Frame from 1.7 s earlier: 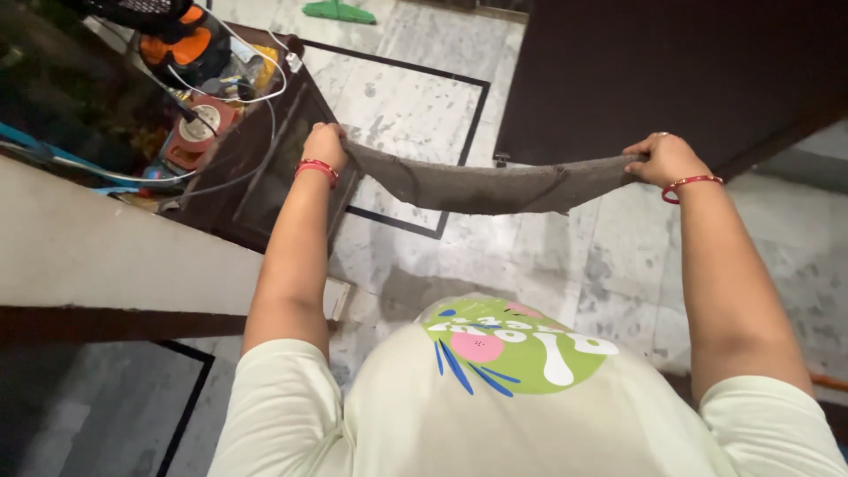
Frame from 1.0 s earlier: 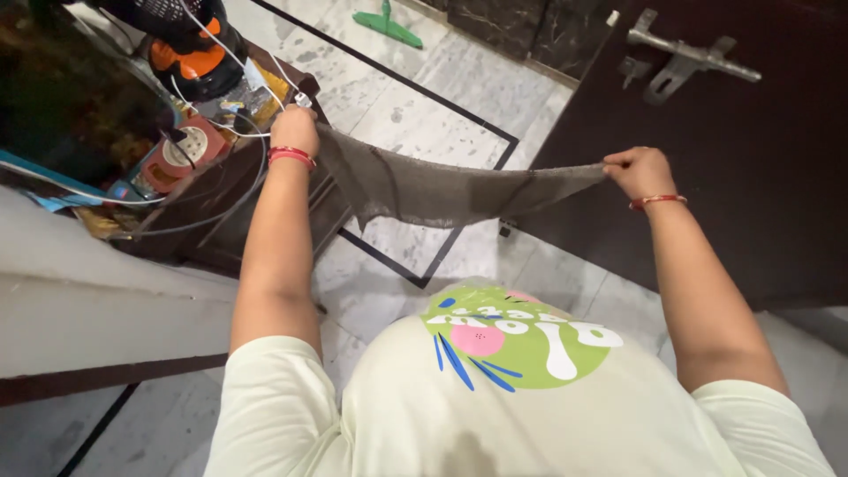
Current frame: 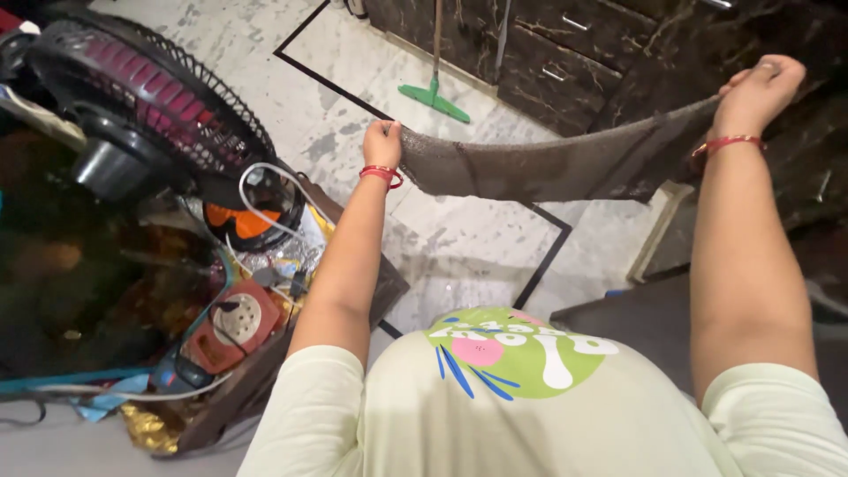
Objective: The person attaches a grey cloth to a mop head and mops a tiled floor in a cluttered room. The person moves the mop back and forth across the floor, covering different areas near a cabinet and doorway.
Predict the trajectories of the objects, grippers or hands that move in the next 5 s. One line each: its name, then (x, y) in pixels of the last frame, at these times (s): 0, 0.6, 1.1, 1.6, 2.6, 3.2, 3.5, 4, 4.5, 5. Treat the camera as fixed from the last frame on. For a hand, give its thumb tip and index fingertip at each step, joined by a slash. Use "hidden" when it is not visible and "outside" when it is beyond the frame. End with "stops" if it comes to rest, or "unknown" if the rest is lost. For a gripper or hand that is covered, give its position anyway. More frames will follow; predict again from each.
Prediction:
grey cloth: (556, 170) (499, 95) (450, 44) outside outside outside outside outside outside outside
left hand: (396, 122)/(392, 126) (350, 53)/(364, 73) outside outside outside outside outside outside outside (287, 7)/(288, 10)
right hand: (773, 57)/(768, 52) outside (460, 8)/outside outside outside (447, 15)/(441, 4) outside outside outside outside

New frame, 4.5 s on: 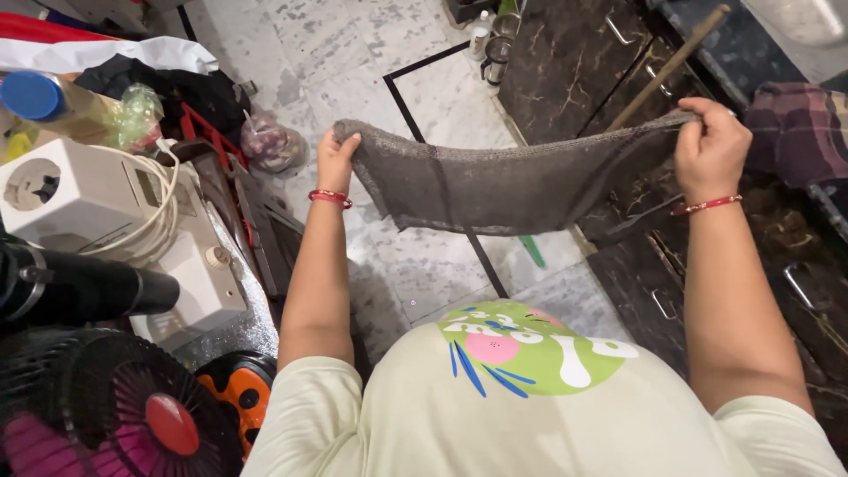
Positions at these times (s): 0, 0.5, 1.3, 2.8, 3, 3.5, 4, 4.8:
grey cloth: (514, 186) (570, 179) (561, 174) (560, 182) (534, 186) (559, 176) (521, 148) (431, 168)
green-headed mop with wooden handle: (620, 122) (620, 122) (620, 122) (620, 122) (620, 122) (620, 122) (620, 122) (642, 193)
left hand: (356, 135)/(357, 129) (394, 151)/(394, 150) (378, 133)/(379, 127) (411, 140)/(404, 115) (401, 167)/(398, 134) (399, 180)/(388, 151) (452, 119)/(456, 125) (418, 129)/(406, 141)
right hand: (702, 123)/(685, 110) (752, 108)/(747, 83) (745, 115)/(739, 109) (729, 148)/(727, 150) (718, 156)/(714, 157) (725, 141)/(720, 137) (630, 104)/(628, 102) (609, 197)/(612, 200)

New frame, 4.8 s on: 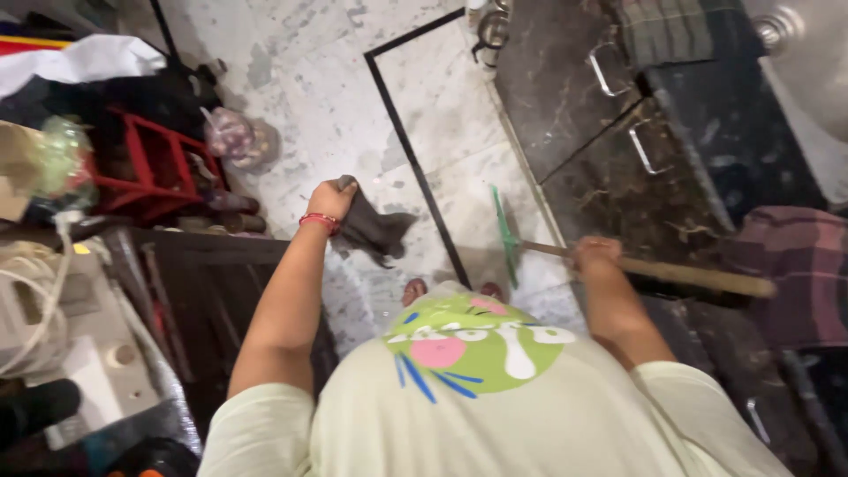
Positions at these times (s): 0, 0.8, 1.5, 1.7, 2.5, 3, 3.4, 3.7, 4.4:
grey cloth: (371, 228) (298, 138) (274, 172) (283, 155) (294, 118) (302, 85) (282, 81) (266, 103) (340, 171)
green-headed mop with wooden handle: (616, 262) (493, 246) (468, 214) (475, 224) (424, 231) (419, 191) (416, 188) (473, 202) (475, 209)
left hand: (355, 187)/(345, 195) (240, 100)/(240, 107) (258, 110)/(245, 111) (252, 99)/(250, 100) (265, 94)/(269, 86) (239, 186)/(250, 177) (381, 156)/(382, 157) (374, 135)/(381, 136) (363, 253)/(359, 237)
right hand: (580, 259)/(586, 259) (503, 274)/(532, 274) (492, 261)/(505, 262) (501, 257)/(521, 258) (446, 271)/(458, 269) (449, 241)/(464, 234) (446, 233)/(458, 222) (528, 246)/(530, 222) (531, 231)/(543, 226)

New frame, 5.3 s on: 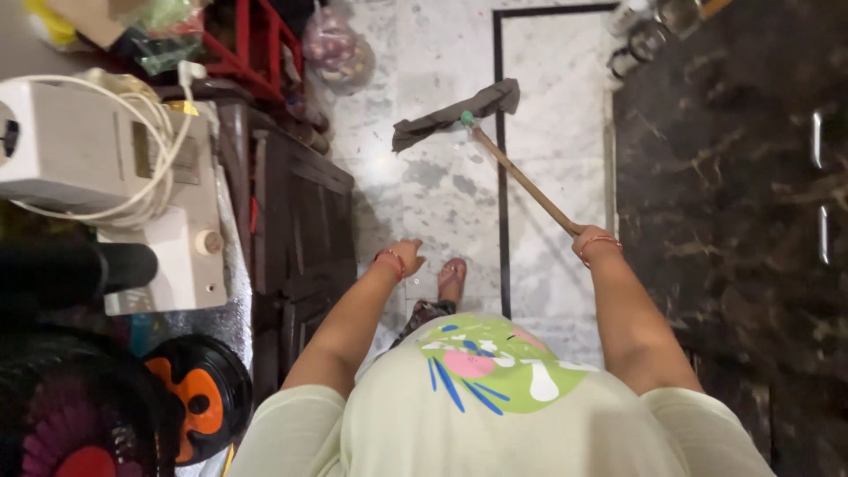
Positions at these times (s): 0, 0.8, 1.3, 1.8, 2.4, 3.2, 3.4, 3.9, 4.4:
grey cloth: (454, 114) (577, 331) (598, 277) (593, 117) (580, 190) (579, 431) (562, 406) (467, 280) (398, 183)
green-headed mop with wooden handle: (527, 183) (623, 453) (636, 344) (615, 160) (614, 251) outside outside (529, 320) (438, 223)
left hand: (423, 259)/(420, 243) (568, 393)/(574, 378) (552, 324)/(558, 313) (514, 268)/(518, 252) (520, 301)/(519, 286) (557, 418)/(563, 407) (532, 389)/(541, 380) (414, 339)/(420, 324) (367, 324)/(378, 311)
right hand: (579, 241)/(570, 225) outside (670, 425)/(664, 422) (636, 218)/(631, 219) (647, 316)/(642, 308) outside outside (586, 372)/(581, 362) (474, 269)/(474, 266)

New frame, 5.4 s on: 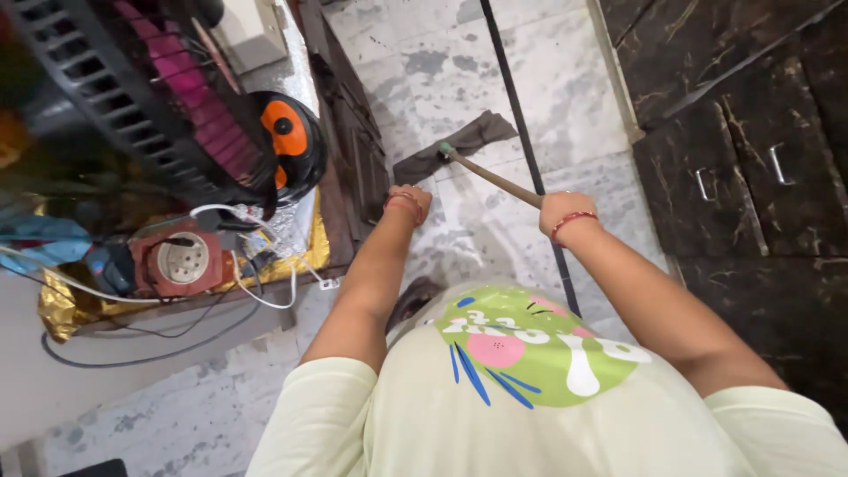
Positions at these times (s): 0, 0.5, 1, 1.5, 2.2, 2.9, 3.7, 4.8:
grey cloth: (453, 146) (408, 115) (418, 158) (454, 302) (470, 385) (532, 366) (489, 403) (470, 417)
green-headed mop with wooden handle: (501, 180) (437, 150) (447, 226) (478, 379) (509, 442) (560, 440) (511, 475) outside
left hand: (417, 209)/(421, 204) (383, 247)/(388, 239) (388, 237)/(391, 227) (400, 302)/(410, 280) (462, 320)/(474, 310) (550, 445)/(556, 441) outside outside
right hand: (552, 213)/(551, 213) (470, 197)/(471, 194) (481, 288)/(476, 278) (508, 458)/(510, 441) outside outside outside outside

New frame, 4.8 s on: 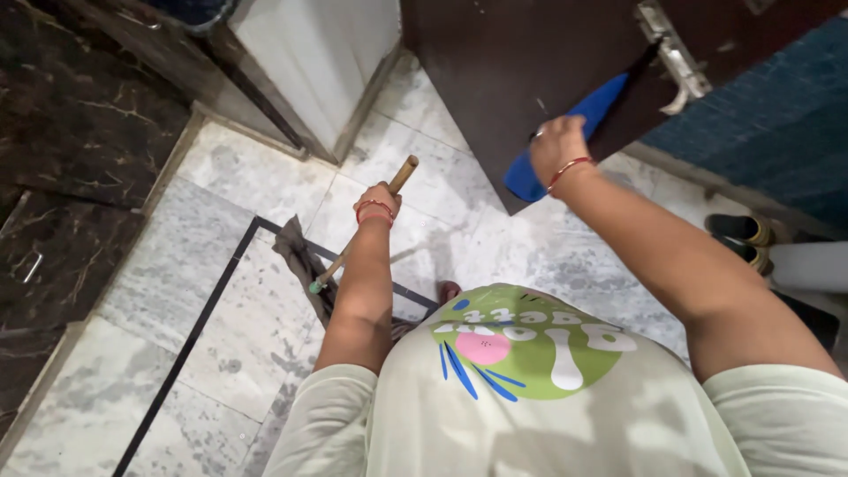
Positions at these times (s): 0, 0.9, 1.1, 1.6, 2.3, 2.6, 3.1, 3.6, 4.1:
grey cloth: (313, 276) (262, 316) (237, 318) (125, 382) outside (2, 437) (94, 328) (86, 335) (4, 440)
green-headed mop with wooden handle: (371, 219) (319, 257) (280, 258) (177, 316) (41, 384) (50, 348) (131, 215) (84, 224) (6, 354)
dark brown door with metal latch: (570, 73) (368, 103) (368, 103) (368, 103) hidden hidden hidden hidden hidden
left hand: (400, 197)/(388, 194) (357, 215)/(360, 197) (315, 220)/(316, 205) (244, 341)/(237, 335) (242, 349)/(237, 354) (229, 351)/(205, 361) (199, 342)/(199, 335) (222, 378)/(225, 375) (243, 360)/(238, 368)
right hand: (545, 155)/(548, 139) (370, 212)/(353, 205) (330, 196)/(320, 207) (229, 271)/(213, 270) (81, 328)/(89, 323) (87, 277)/(92, 276) (141, 127)/(148, 120) (83, 151)/(79, 128) (2, 295)/(6, 289)

